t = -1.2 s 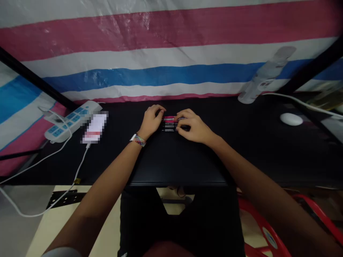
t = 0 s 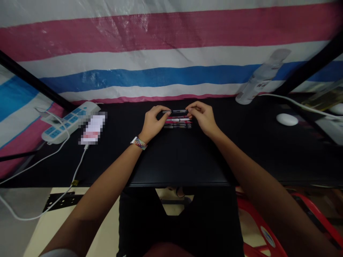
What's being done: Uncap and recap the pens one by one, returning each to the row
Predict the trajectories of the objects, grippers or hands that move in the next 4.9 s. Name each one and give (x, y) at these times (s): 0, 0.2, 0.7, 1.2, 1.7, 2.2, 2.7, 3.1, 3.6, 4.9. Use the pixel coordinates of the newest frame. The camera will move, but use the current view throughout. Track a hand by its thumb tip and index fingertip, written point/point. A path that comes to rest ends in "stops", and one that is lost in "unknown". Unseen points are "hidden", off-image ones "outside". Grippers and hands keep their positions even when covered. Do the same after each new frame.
black gel pen: (178, 111) (177, 110) (176, 111) (178, 111) (177, 111) (176, 109) (177, 107) (178, 107) (182, 104) (178, 109)
left hand: (169, 112)/(171, 112) (167, 111)/(169, 112) (167, 110)/(169, 112) (170, 112)/(173, 109) (170, 111)/(171, 115) (171, 110)/(167, 110) (170, 109)/(167, 108) (162, 103)/(162, 114) (159, 106)/(159, 104) (165, 107)/(165, 115)
right hand: (186, 108)/(186, 110) (186, 109)/(186, 108) (184, 112)/(185, 108) (186, 110)/(186, 109) (187, 110)/(187, 107) (187, 108)/(188, 106) (188, 108)/(188, 106) (190, 107)/(190, 105) (194, 105)/(194, 103) (188, 109)/(188, 107)

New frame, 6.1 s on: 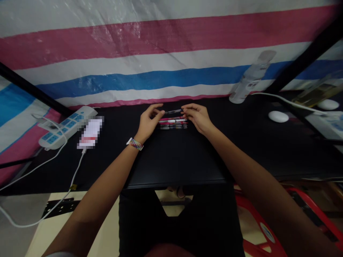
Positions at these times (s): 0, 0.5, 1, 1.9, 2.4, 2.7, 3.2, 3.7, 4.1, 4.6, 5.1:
left hand: (164, 111)/(163, 105) (162, 110)/(163, 107) (162, 112)/(161, 109) (164, 111)/(163, 108) (165, 111)/(163, 109) (165, 111)/(163, 108) (164, 110)/(163, 108) (164, 110)/(163, 108) (164, 109)/(162, 107) (160, 111)/(161, 107) (159, 116)/(163, 115)
right hand: (182, 110)/(182, 108) (182, 109)/(182, 107) (188, 105)/(180, 104) (186, 108)/(184, 102) (186, 108)/(185, 101) (188, 101)/(185, 103) (186, 106)/(186, 102) (187, 107)/(186, 102) (186, 108)/(187, 99) (183, 107)/(179, 107) (183, 115)/(177, 115)

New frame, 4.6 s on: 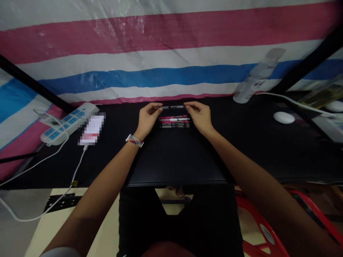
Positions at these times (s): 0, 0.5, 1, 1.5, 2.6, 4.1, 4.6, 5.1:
black gel pen: (174, 106) (173, 114) (173, 116) (174, 120) stops
black gel pen: (176, 127) (176, 127) (176, 127) (176, 127) (176, 127) (176, 116) (174, 111) (174, 111)
left hand: (162, 109)/(163, 105) (161, 115)/(165, 114) (161, 114)/(164, 115) (163, 108)/(166, 105) (167, 113)/(172, 115) (172, 114)/(172, 114) (164, 110)/(165, 109) (166, 111)/(166, 111)
right hand: (186, 106)/(182, 105) (185, 114)/(179, 114) (185, 115)/(179, 115) (187, 107)/(181, 106) (180, 117)/(175, 117) (181, 114)/(180, 116) (182, 109)/(182, 108) (183, 109)/(183, 107)

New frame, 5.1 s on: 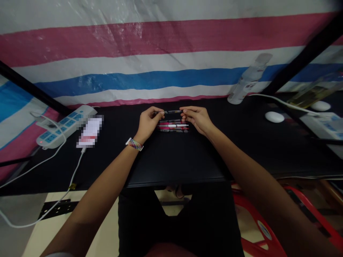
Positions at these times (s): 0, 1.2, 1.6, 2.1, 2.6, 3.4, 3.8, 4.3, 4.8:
black gel pen: (172, 112) (172, 114) (170, 110) (172, 111) (178, 108) (181, 107) (171, 113) (170, 111) (173, 111)
left hand: (164, 112)/(164, 112) (165, 110)/(164, 116) (165, 112)/(163, 108) (164, 110)/(161, 112) (155, 108)/(155, 106) (154, 104)/(155, 111) (159, 106)/(156, 123) (163, 114)/(162, 108) (163, 110)/(164, 111)
right hand: (181, 110)/(180, 109) (178, 113)/(178, 111) (181, 110)/(181, 108) (183, 109)/(182, 108) (188, 108)/(187, 106) (192, 107)/(190, 105) (181, 112)/(179, 110) (182, 110)/(181, 108) (183, 110)/(181, 108)

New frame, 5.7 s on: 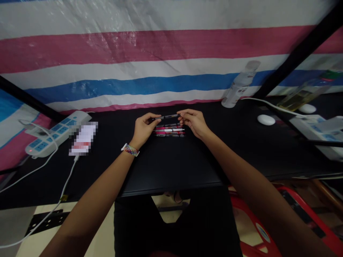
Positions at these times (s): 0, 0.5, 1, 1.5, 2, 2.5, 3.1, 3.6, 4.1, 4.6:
left hand: (161, 119)/(161, 116) (161, 118)/(160, 113) (161, 117)/(160, 114) (162, 117)/(160, 114) (161, 116)/(160, 113) (160, 116)/(159, 113) (159, 115)/(158, 113) (159, 116)/(158, 113) (158, 120)/(159, 119) (157, 124)/(160, 123)
right hand: (179, 114)/(177, 113) (182, 112)/(178, 109) (184, 112)/(180, 108) (185, 111)/(180, 107) (184, 109)/(180, 106) (183, 110)/(181, 106) (182, 111)/(180, 106) (183, 108)/(181, 105) (178, 119)/(175, 118) (178, 121)/(174, 123)

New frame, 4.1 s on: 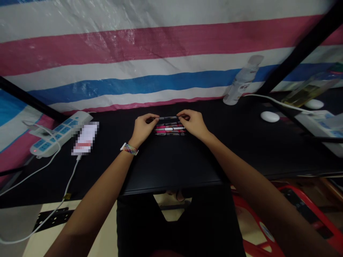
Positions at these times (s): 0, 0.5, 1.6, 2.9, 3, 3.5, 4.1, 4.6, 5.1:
black gel pen: (170, 134) (170, 134) (170, 134) (170, 126) (170, 120) (169, 115) stops
left hand: (159, 119)/(160, 118) (158, 123)/(160, 122) (156, 113)/(162, 116) (168, 120)/(168, 123) (167, 119)/(168, 121) (159, 115)/(160, 117) (159, 116)/(160, 120) stops
right hand: (179, 117)/(175, 117) (179, 120)/(174, 122) (174, 116)/(171, 116) (171, 124)/(171, 124) (170, 121)/(173, 121) (178, 112)/(177, 111) (177, 114)/(176, 113) (175, 114)/(176, 113) (174, 116)/(175, 115)

